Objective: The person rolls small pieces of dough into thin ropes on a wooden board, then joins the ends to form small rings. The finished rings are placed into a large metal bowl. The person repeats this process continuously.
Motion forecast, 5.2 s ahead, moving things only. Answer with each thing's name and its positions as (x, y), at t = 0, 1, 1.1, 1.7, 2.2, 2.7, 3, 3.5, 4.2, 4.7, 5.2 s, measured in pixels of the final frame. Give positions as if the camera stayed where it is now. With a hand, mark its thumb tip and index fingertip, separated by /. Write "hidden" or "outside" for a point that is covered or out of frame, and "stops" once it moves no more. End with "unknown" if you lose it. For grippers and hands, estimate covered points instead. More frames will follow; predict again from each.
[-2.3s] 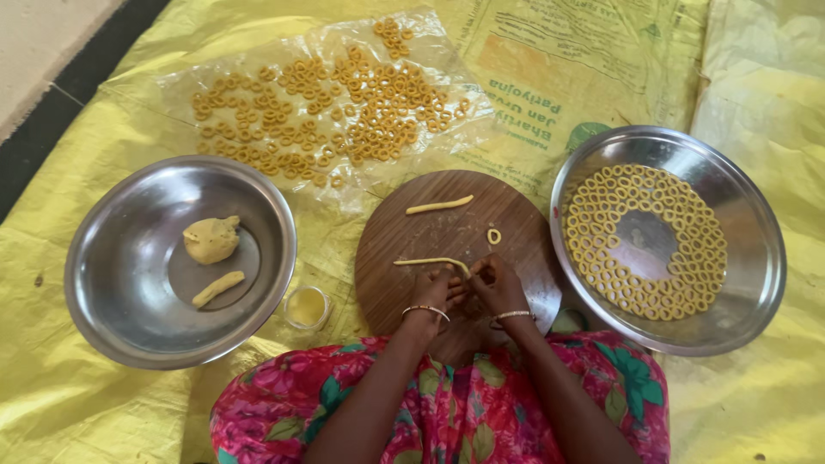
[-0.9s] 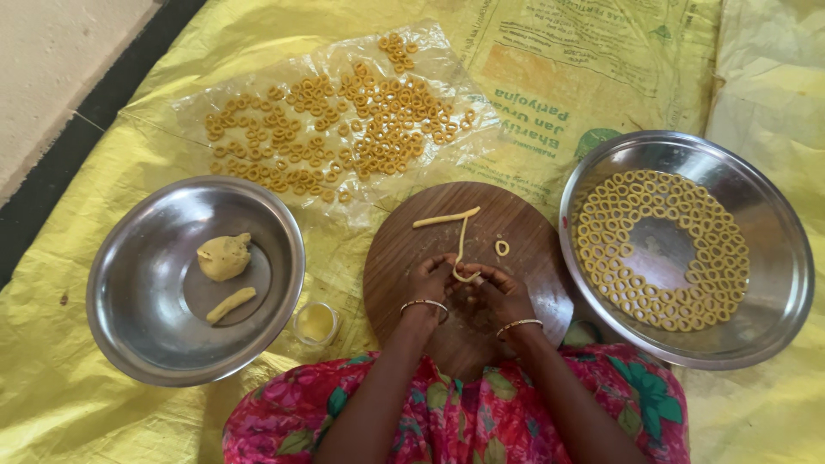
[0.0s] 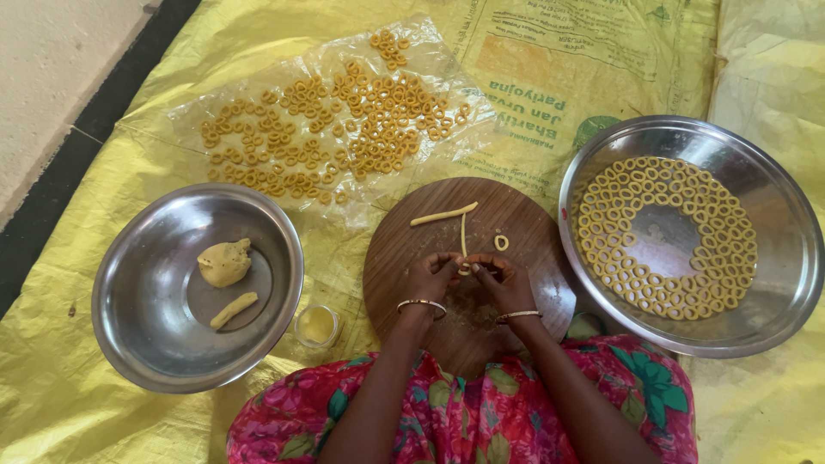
small dough ring: hidden hidden (447, 259) (466, 266) (468, 270) (465, 267) (441, 260) hidden hidden hidden hidden
left hand: (460, 259)/(461, 258) (444, 263)/(443, 255) (445, 254)/(444, 253) (459, 259)/(462, 260) (463, 265)/(461, 255) (459, 263)/(457, 258) (434, 253)/(434, 252) (433, 248)/(424, 244) (456, 253)/(460, 250) (457, 254)/(461, 252) (466, 261)/(464, 258)
right hand: (473, 267)/(469, 260) (471, 274)/(465, 264) (469, 276)/(462, 266) (477, 263)/(476, 259) (478, 264)/(476, 257) (477, 262)/(473, 255) (463, 293)/(450, 277) (482, 253)/(484, 249) (480, 259)/(471, 254) (473, 263)/(472, 258) (484, 257)/(480, 247)

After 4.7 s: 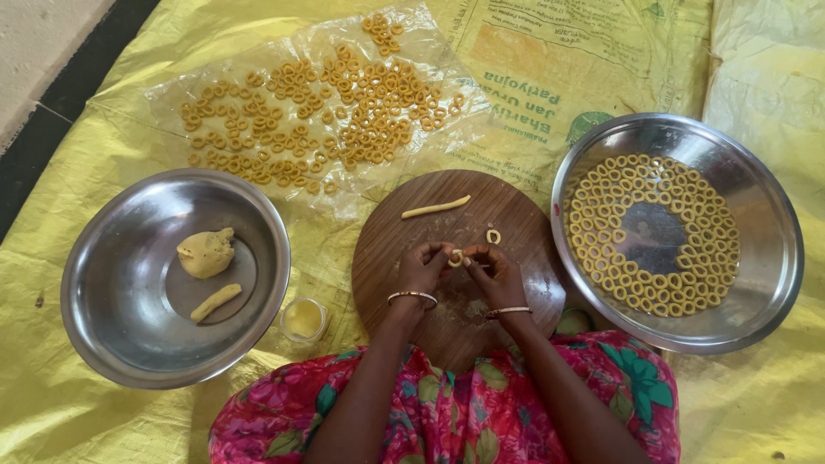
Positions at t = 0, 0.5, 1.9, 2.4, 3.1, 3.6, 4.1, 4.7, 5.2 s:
thin dough rope: (458, 258) hidden (458, 276) stops
small dough ring: hidden (458, 261) (462, 262) (463, 264) (462, 262) (506, 242) (630, 230) (615, 240) (610, 240)
left hand: (449, 250)/(452, 249) (457, 257)/(455, 254) (457, 259)/(459, 253) (456, 256)/(457, 250) (458, 258)/(452, 244) (469, 263)/(461, 241) (572, 290)/(522, 258) (563, 247)/(546, 211) (440, 295)/(435, 282)
right hand: (465, 261)/(464, 255) (477, 255)/(472, 244) (476, 261)/(473, 251) (475, 261)/(470, 251) (474, 260)/(468, 253) (514, 245)/(517, 240) (638, 234)/(640, 228) (621, 240)/(626, 238) (615, 239)/(615, 240)

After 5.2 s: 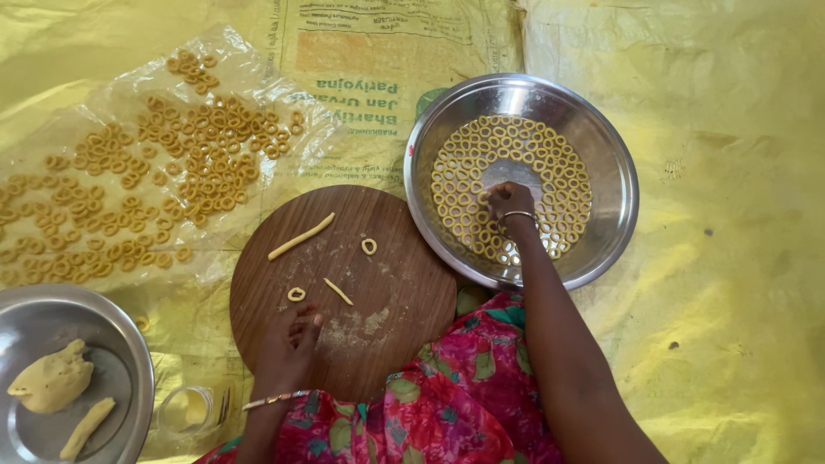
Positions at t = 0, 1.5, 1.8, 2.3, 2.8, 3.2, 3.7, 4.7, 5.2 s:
small dough ring: (369, 246) (369, 246) (369, 246) (360, 245) (375, 234) (376, 238) (373, 238) (491, 206) (489, 206)
left hand: (321, 316)/(317, 303) (316, 287)/(320, 279) (317, 286)/(320, 279) (316, 290)/(319, 283) stops
right hand: (488, 195)/(489, 195) (398, 225)/(395, 219) (368, 242)/(362, 230) (365, 249)/(361, 238) (381, 230)/(381, 218) (382, 233)/(381, 228) (375, 234)/(382, 224) (497, 203)/(498, 200) (497, 200)/(493, 198)

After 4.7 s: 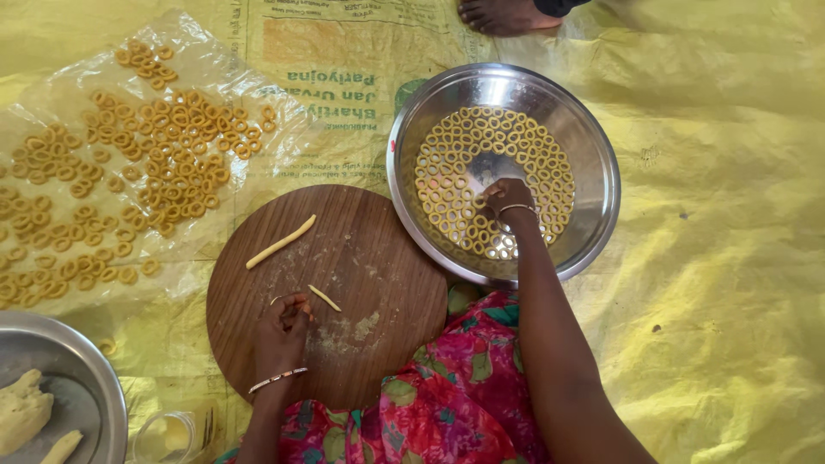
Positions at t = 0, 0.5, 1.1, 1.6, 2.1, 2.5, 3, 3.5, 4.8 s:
thin dough rope: (325, 298) (325, 298) (325, 298) (325, 298) (323, 287) (321, 279) (299, 294) stops
left hand: (307, 308)/(305, 299) (308, 308)/(306, 299) (307, 308)/(306, 301) (308, 302)/(307, 291) (303, 288)/(304, 283) (303, 293)/(309, 285) (276, 289)/(289, 281) (286, 290)/(292, 284) (292, 292)/(297, 287)
right hand: (487, 199)/(487, 196) (487, 196)/(482, 194) (491, 199)/(488, 197) (405, 210)/(400, 206) (319, 276)/(327, 269) (333, 267)/(328, 261) (318, 288)/(314, 282) stops

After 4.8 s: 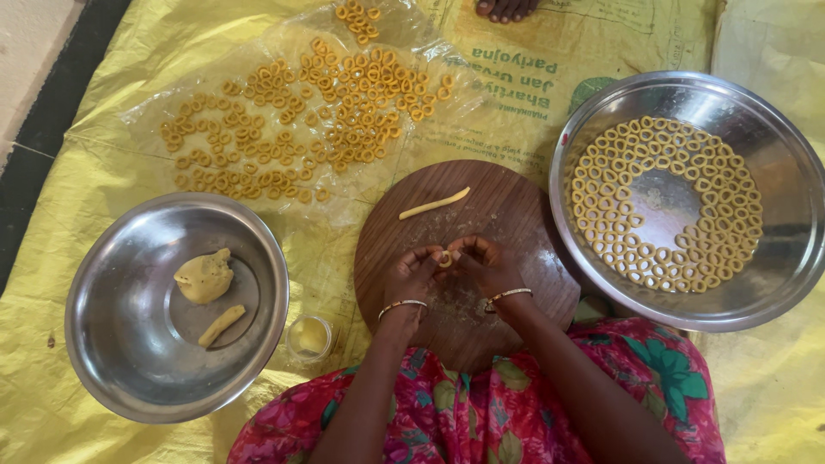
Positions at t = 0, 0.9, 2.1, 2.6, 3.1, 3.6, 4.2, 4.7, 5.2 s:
thin dough rope: (445, 259) (445, 255) (657, 177) (654, 224) (649, 227) (652, 229) hidden hidden hidden
small dough ring: (425, 254) (425, 254) (425, 254) (425, 254) (425, 254) (425, 254) (425, 254) (425, 254) (505, 201)
left hand: (438, 253)/(440, 250) (434, 247)/(440, 246) (447, 254)/(442, 242) (447, 264)/(443, 251) (449, 260)/(446, 248) (449, 262)/(445, 249) (434, 243)/(432, 240) (385, 223)/(387, 215) (411, 228)/(411, 224)
right hand: (456, 252)/(451, 251) (462, 248)/(455, 243) (660, 180)/(670, 172) (657, 224)/(662, 221) (654, 224)/(660, 221) (664, 222)/(664, 222) (570, 203)/(562, 196) (429, 243)/(424, 233) (516, 200)/(519, 189)

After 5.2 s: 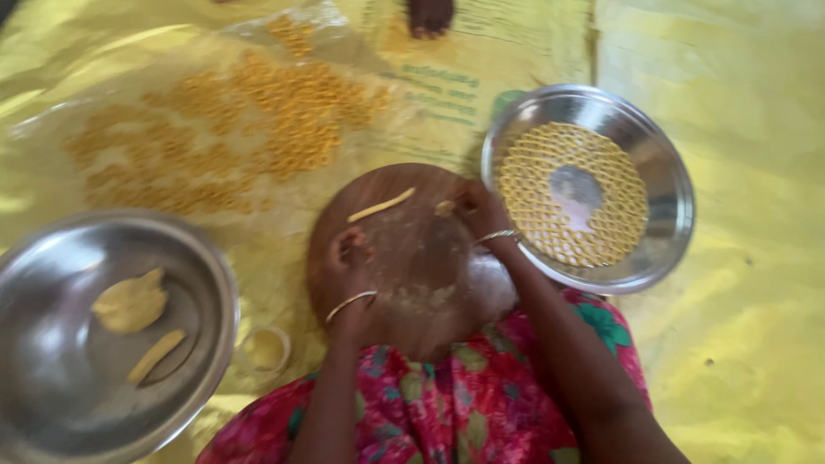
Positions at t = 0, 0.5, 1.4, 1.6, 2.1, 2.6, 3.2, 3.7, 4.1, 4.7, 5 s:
thick dough rope: (382, 206) (382, 206) (382, 206) (382, 206) (382, 206) (382, 206) (388, 208) (406, 241) (406, 219) (409, 236) (400, 215)
small dough ring: (445, 208) (582, 218) (578, 219) (579, 219) (578, 220) (577, 219) hidden hidden hidden hidden hidden
left hand: (359, 236)/(358, 233) (368, 251)/(367, 245) (371, 249)/(371, 243) (372, 250)/(370, 244) (371, 250)/(371, 244) (369, 250)/(369, 243) (362, 246)/(360, 238) (353, 234)/(353, 229) (355, 230)/(357, 226) (346, 226)/(350, 220) (337, 226)/(340, 218)
right hand: (455, 207)/(456, 196) (589, 219)/(583, 214) (584, 221)/(584, 220) (586, 222)/(586, 220) (589, 222)/(584, 221) (592, 218)/(588, 216) (401, 219)/(392, 202) (428, 245)/(416, 227) (380, 244)/(387, 201) (383, 280)/(381, 241) (365, 239)/(367, 201)

